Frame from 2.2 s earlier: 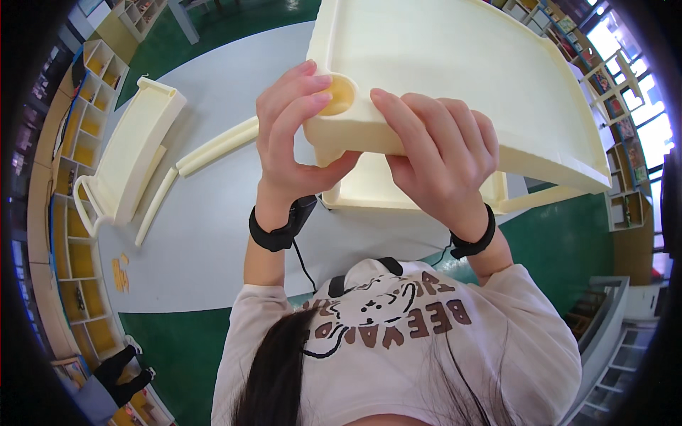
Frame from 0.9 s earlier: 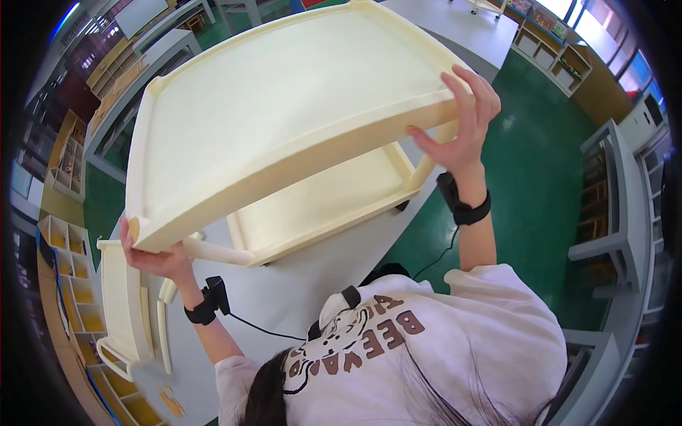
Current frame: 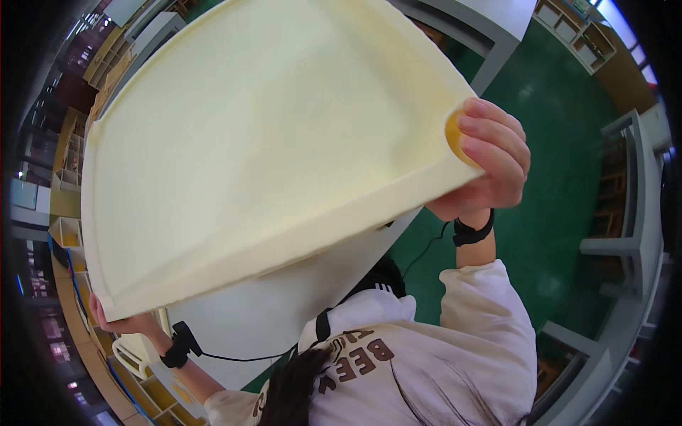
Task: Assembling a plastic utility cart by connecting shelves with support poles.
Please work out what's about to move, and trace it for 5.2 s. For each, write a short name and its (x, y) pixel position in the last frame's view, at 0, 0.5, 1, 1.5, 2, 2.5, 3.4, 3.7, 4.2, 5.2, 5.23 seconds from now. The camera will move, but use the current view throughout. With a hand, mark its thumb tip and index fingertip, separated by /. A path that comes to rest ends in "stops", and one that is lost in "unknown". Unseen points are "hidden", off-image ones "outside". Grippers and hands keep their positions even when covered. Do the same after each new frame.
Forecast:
cream plastic utility cart: (266, 154) (249, 167) (174, 219) (127, 280) (127, 280) (136, 285) (112, 285) (114, 268) (111, 267) (166, 233) (172, 225)
left hand: (115, 285)/(98, 302) (121, 286)/(103, 303) (149, 315)/(119, 312) (201, 353)/(156, 346) (102, 241)/(89, 226) (112, 262)/(102, 243) (211, 284)/(148, 283) (195, 269)/(171, 271) (195, 270)/(184, 285) (135, 222)/(87, 230) (133, 222)/(85, 230)
right hand: (429, 162)/(467, 141) (424, 152)/(463, 134) (415, 110)/(438, 13) (286, 164)/(246, 64) (242, 338)/(212, 327) (340, 277)/(312, 236) (216, 297)/(142, 261) (203, 291)/(161, 260) (192, 305)/(188, 269) (339, 284)/(376, 253) (357, 283)/(400, 242)

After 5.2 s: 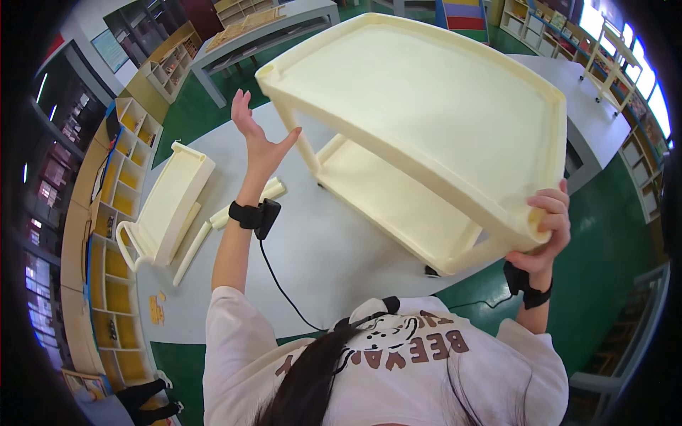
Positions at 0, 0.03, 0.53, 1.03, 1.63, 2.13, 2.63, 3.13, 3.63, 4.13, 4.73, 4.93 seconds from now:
cream plastic utility cart: (416, 144) (418, 143) (416, 132) (395, 117) (402, 111) (429, 128) (394, 158) (377, 177) (385, 171) (401, 161) (480, 170) (430, 171)
left hand: (303, 127)/(257, 91) (299, 126)/(253, 89) (290, 138)/(270, 111) (292, 145)/(271, 128) (293, 149)/(269, 133) (287, 160)/(266, 146) (269, 237)/(253, 212) (254, 117)/(236, 80) (266, 99)/(259, 80) (248, 99)/(240, 77) (203, 235)/(206, 196) (250, 275)/(238, 245)
right hand: (504, 245)/(539, 227) (514, 249)/(548, 228) (564, 202)/(592, 181) (579, 188)/(595, 180) (579, 189)/(597, 184) (570, 190)/(581, 175) (556, 175)/(569, 142) (551, 130)/(562, 114) (554, 137)/(574, 130) (553, 151)/(572, 143) (599, 230)/(593, 167) (601, 149)/(569, 121)

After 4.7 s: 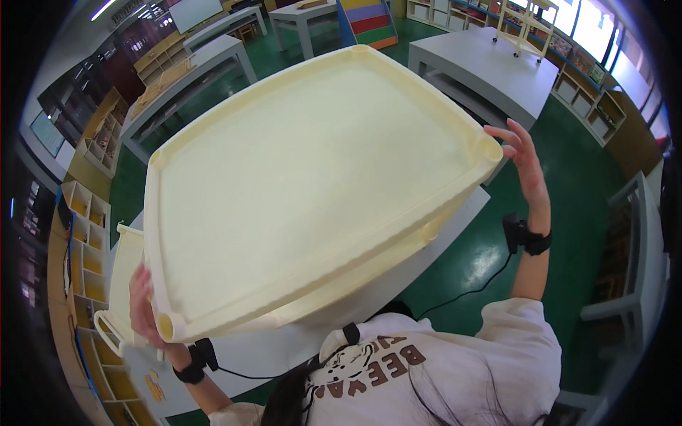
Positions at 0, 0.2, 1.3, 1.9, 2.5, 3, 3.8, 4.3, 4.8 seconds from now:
cream plastic utility cart: (314, 192) (319, 193) (294, 191) (289, 196) (308, 180) (311, 174) (294, 172) (145, 282) (145, 282)
cream plastic support pole: (178, 283) (178, 283) (178, 283) (178, 283) (178, 283) (182, 281) (120, 303) (124, 352) (254, 234)
left hand: (152, 309)/(146, 275) (198, 334)/(182, 311) (193, 321)/(163, 297) (254, 320)/(240, 310) (217, 271)/(207, 261) (221, 270)/(213, 256) (171, 281)/(161, 271) (166, 346)/(147, 367) (230, 335)/(209, 360)
right hand: (531, 180)/(505, 119) (508, 97)/(467, 84) (425, 43)/(399, 18) (515, 158)/(485, 135) (476, 111)/(459, 93) (462, 95)/(442, 76) (450, 121)/(433, 75) (118, 310)/(157, 187) unknown

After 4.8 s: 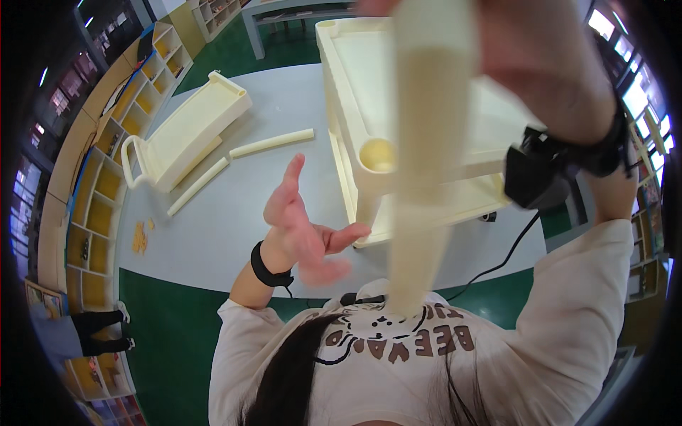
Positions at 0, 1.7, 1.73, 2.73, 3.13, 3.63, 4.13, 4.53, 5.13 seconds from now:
cream plastic utility cart: (384, 122) (445, 128) (442, 129) (455, 144) (431, 142) (433, 138) (444, 126) (454, 121) (464, 115)
cream plastic support pole: (428, 149) (393, 88) (388, 89) (416, 95) (390, 96) (389, 103) (396, 73) (385, 66) (395, 89)
left hand: (357, 220)/(341, 232) (372, 195)/(364, 105) (373, 198)/(365, 106) (378, 217)/(381, 117) (370, 215)/(370, 122) (359, 215)/(366, 136) (359, 217)/(366, 132) (369, 206)/(366, 120) (379, 206)/(374, 121)

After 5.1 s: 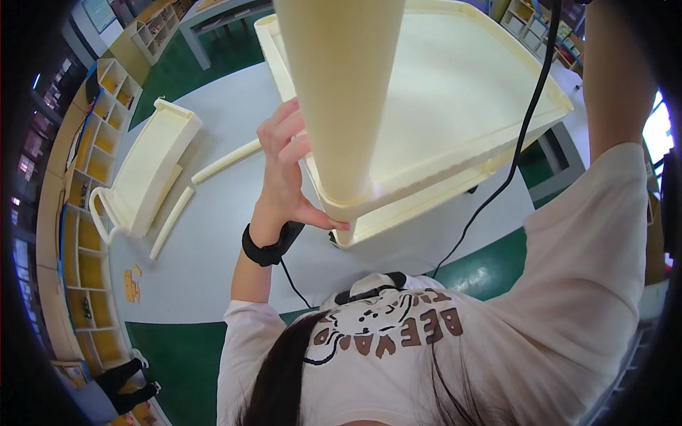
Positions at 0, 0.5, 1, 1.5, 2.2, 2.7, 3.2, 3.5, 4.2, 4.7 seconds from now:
cream plastic utility cart: (421, 117) (421, 125) (420, 126) (418, 120) (401, 116) (416, 114) (440, 110) (439, 114) (439, 115) (429, 113)
cream plastic support pole: (341, 80) (352, 104) (360, 106) (427, 106) (505, 136) (543, 149) (597, 145) (618, 136) (627, 139) (629, 123)
left hand: (347, 218)/(320, 130) (344, 224)/(317, 137) (364, 225)/(335, 133) (396, 216)/(390, 141) (373, 141)/(360, 100) (414, 142)/(393, 102) (444, 142)/(441, 106) (361, 89)/(358, 55) (371, 138)/(368, 100) (327, 141)/(307, 86)
right hand: (579, 18)/(574, 20) (576, 34)/(572, 35) (606, 55)/(602, 56) (623, 77)/(618, 78) (635, 85)/(631, 86) (641, 89)/(637, 88) unknown

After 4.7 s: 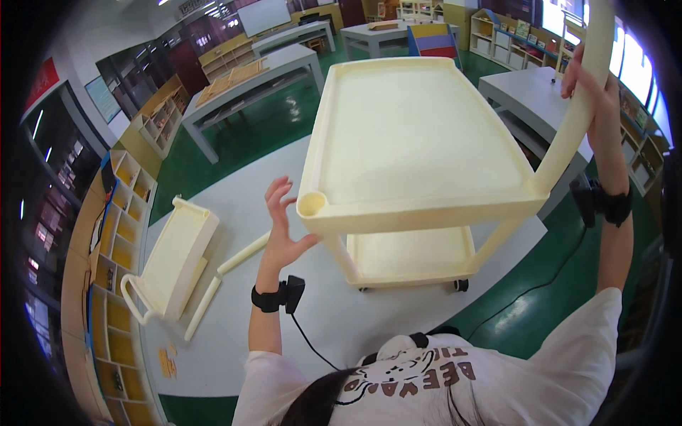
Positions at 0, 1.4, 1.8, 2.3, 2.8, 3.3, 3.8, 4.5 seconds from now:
cream plastic support pole: (244, 253) (247, 263) (250, 261) (222, 240) (223, 264) (342, 304) (320, 158) (345, 143)
left hand: (320, 231)/(291, 187) (262, 261)/(261, 249) (267, 260)/(269, 250) (241, 254)/(243, 242) (291, 290)/(302, 295) (371, 295)/(397, 300) (331, 231)/(335, 210) (325, 253)/(356, 232)
right hand: (577, 69)/(566, 63) (638, 241)/(637, 239) (615, 239)/(616, 242) (603, 259)/(604, 258) (515, 302)/(495, 228) (410, 169)/(357, 84) outside outside

